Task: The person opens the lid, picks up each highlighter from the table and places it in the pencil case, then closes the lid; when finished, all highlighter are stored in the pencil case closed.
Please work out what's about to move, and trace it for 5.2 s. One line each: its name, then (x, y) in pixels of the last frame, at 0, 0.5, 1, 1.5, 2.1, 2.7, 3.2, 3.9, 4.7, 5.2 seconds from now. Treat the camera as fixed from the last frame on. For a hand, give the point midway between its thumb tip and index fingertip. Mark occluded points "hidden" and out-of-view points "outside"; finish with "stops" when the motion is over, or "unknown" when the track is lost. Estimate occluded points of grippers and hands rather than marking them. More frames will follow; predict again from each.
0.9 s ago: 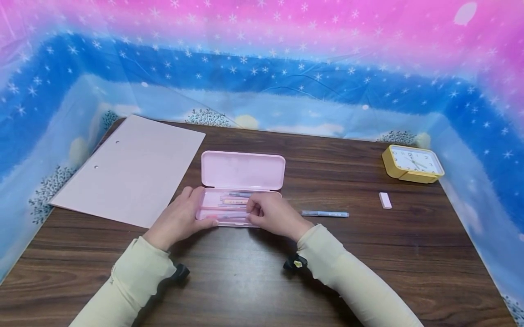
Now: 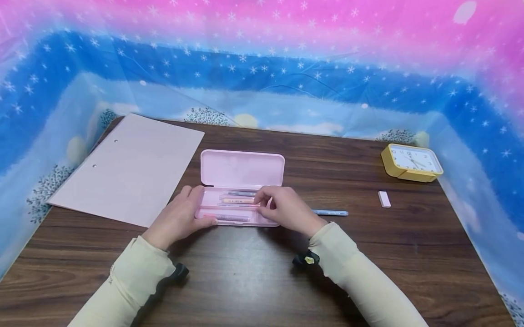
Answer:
blue highlighter: (325, 213) (325, 213) (325, 213) (325, 213) (325, 213) (324, 213) (323, 208) (299, 194) (248, 199) (235, 209)
right hand: (252, 205) (271, 200) (313, 196) (336, 201) (335, 211) (335, 213) (333, 209) (312, 196) (266, 199) (251, 208)

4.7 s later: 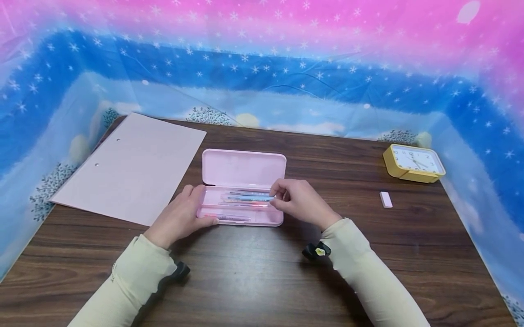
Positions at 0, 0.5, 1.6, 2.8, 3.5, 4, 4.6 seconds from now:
pink pencil case with hinged lid: (243, 188) (243, 188) (243, 188) (243, 188) (242, 190) (240, 195) (240, 202)
blue highlighter: (250, 198) (237, 209) (234, 213) stops
left hand: (211, 203) (211, 204) (211, 205) (210, 204) (211, 204) (209, 203) (195, 185)
right hand: (268, 198) (252, 207) (249, 207) (281, 161) (279, 162) (278, 172) (278, 187)

